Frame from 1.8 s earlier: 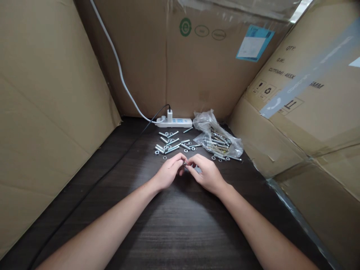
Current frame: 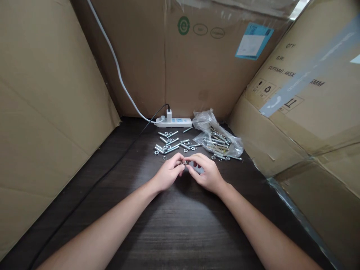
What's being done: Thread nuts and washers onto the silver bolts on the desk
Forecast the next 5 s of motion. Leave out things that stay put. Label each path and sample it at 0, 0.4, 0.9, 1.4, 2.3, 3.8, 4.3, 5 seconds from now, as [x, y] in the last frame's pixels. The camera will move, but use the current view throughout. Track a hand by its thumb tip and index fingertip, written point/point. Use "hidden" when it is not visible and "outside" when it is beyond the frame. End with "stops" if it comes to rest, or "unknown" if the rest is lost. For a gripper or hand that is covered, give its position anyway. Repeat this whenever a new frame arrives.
left hand: [186, 166]/[187, 165] [186, 166]/[185, 164] [188, 171]/[188, 170] [193, 173]/[190, 172] [189, 166]/[195, 166] [188, 167]/[187, 166] [189, 168]/[187, 166] [185, 161]/[187, 169]
right hand: [190, 167]/[184, 160] [189, 166]/[185, 162] [190, 164]/[192, 170] [192, 163]/[196, 174] [193, 169]/[188, 163] [191, 165]/[192, 169] [190, 167]/[190, 168] [196, 160]/[198, 168]

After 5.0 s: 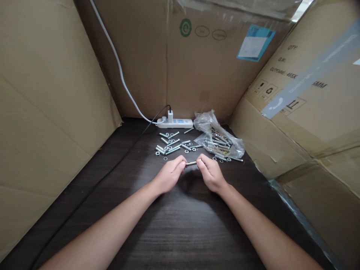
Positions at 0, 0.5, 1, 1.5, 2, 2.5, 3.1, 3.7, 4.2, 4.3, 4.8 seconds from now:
left hand: [186, 163]/[188, 170] [185, 161]/[184, 163] [184, 160]/[185, 160] [182, 155]/[180, 157] [183, 157]/[179, 169] [183, 158]/[181, 167] [183, 157]/[178, 169] [182, 159]/[177, 168] [183, 158]/[179, 167] [183, 159]/[180, 167] [185, 160]/[183, 161]
right hand: [197, 161]/[200, 170] [200, 157]/[206, 170] [201, 155]/[205, 167] [199, 160]/[202, 172] [202, 159]/[206, 170] [200, 160]/[200, 165] [200, 161]/[200, 166] [199, 167]/[199, 167] [198, 163]/[199, 167] [198, 162]/[200, 167] [200, 158]/[206, 168]

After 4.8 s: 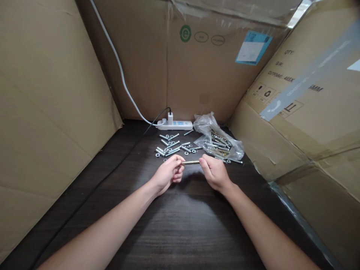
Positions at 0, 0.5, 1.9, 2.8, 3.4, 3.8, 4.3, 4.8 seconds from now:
left hand: [185, 162]/[183, 163] [183, 160]/[183, 162] [184, 160]/[182, 158] [187, 165]/[183, 167] stops

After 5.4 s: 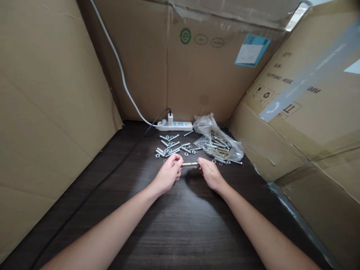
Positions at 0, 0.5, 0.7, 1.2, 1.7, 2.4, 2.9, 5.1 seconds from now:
small silver hex nut: [198, 164] [198, 163] [198, 163] [198, 163] hidden hidden [193, 158] hidden
left hand: [184, 160]/[182, 164] [183, 159]/[182, 163] [184, 161]/[182, 160] [184, 161]/[181, 161] [184, 157]/[181, 169] [191, 168]/[189, 176] [191, 170]/[192, 174] [188, 174]/[189, 180]
right hand: [199, 159]/[201, 170] [200, 158]/[200, 169] [199, 158]/[200, 169] [199, 158]/[200, 170] [202, 157]/[203, 168] [204, 155]/[202, 164] [194, 162]/[191, 161] unknown

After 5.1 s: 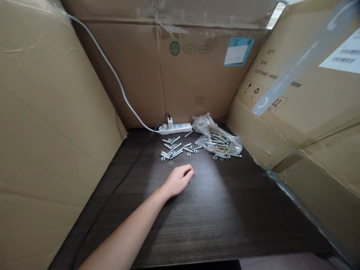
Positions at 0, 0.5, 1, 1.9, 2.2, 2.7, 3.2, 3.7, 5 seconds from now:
white-faced wristwatch: hidden hidden hidden [219, 124] [217, 126] [221, 132] [216, 140] [216, 139] hidden
left hand: [193, 172]/[194, 178] [192, 172]/[193, 178] [163, 156]/[167, 155] [163, 160]/[166, 156] [163, 160]/[166, 156] [164, 159]/[166, 154] [164, 158]/[166, 156] [165, 159]/[166, 156] [163, 160]/[165, 159]

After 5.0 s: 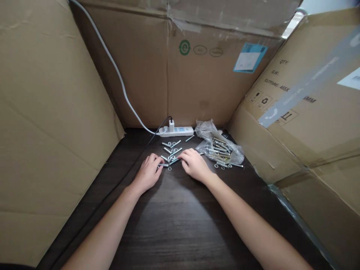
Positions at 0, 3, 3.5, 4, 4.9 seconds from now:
short silver bolt: [164, 165] [175, 170] [175, 169] [177, 171] [193, 172]
left hand: [162, 166]/[165, 165] [175, 170]/[174, 171] [175, 170]/[174, 171] [176, 172]/[176, 173] [170, 170]/[172, 167]

